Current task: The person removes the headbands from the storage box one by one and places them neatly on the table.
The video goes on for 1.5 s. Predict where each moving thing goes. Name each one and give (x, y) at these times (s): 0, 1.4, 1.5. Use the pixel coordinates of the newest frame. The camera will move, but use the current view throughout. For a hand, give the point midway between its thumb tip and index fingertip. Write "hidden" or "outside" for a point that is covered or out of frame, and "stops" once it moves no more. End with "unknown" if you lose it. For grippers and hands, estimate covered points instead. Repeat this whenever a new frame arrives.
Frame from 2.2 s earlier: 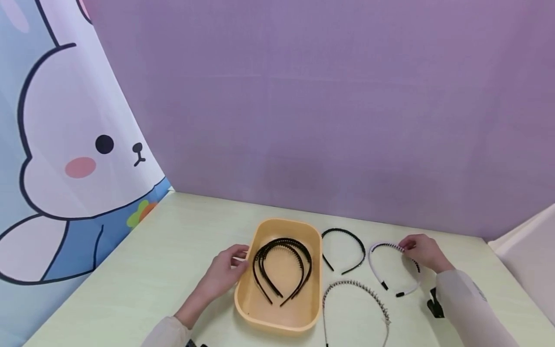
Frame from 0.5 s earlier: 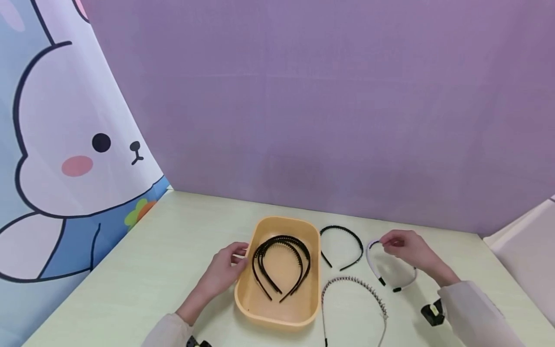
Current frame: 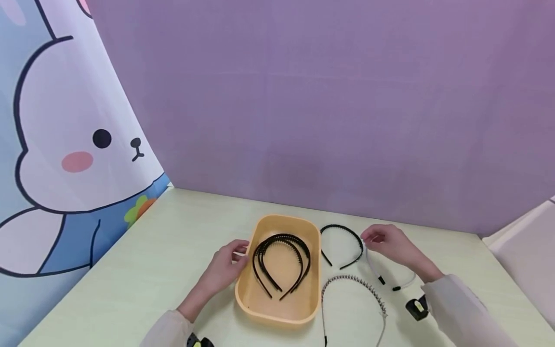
right hand: (362, 242) (301, 238) (299, 239)

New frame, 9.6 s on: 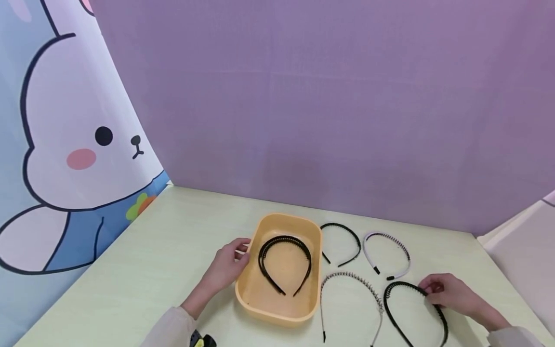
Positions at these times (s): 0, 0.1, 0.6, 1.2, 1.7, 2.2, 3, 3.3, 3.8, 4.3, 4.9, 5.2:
right hand: (423, 296) (424, 297) (423, 294) (421, 285) (417, 274) (406, 265) (368, 244) (353, 237) (334, 230) (317, 227) (300, 229) (295, 230)

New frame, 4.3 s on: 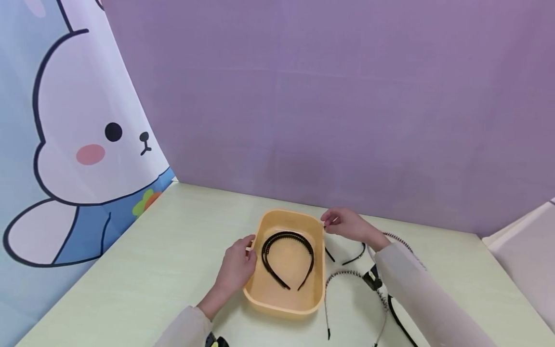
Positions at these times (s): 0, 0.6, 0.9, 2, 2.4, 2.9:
thick black headband: (286, 233) (286, 233) (286, 233) (285, 236) (282, 246) hidden
right hand: (322, 226) (305, 227) (300, 228) (291, 236) (289, 246) unknown

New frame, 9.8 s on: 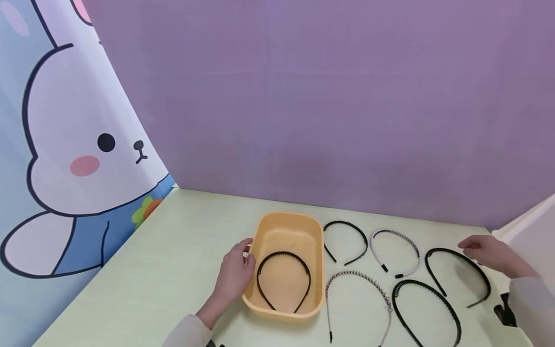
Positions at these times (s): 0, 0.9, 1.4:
right hand: (462, 248) (416, 240) unknown

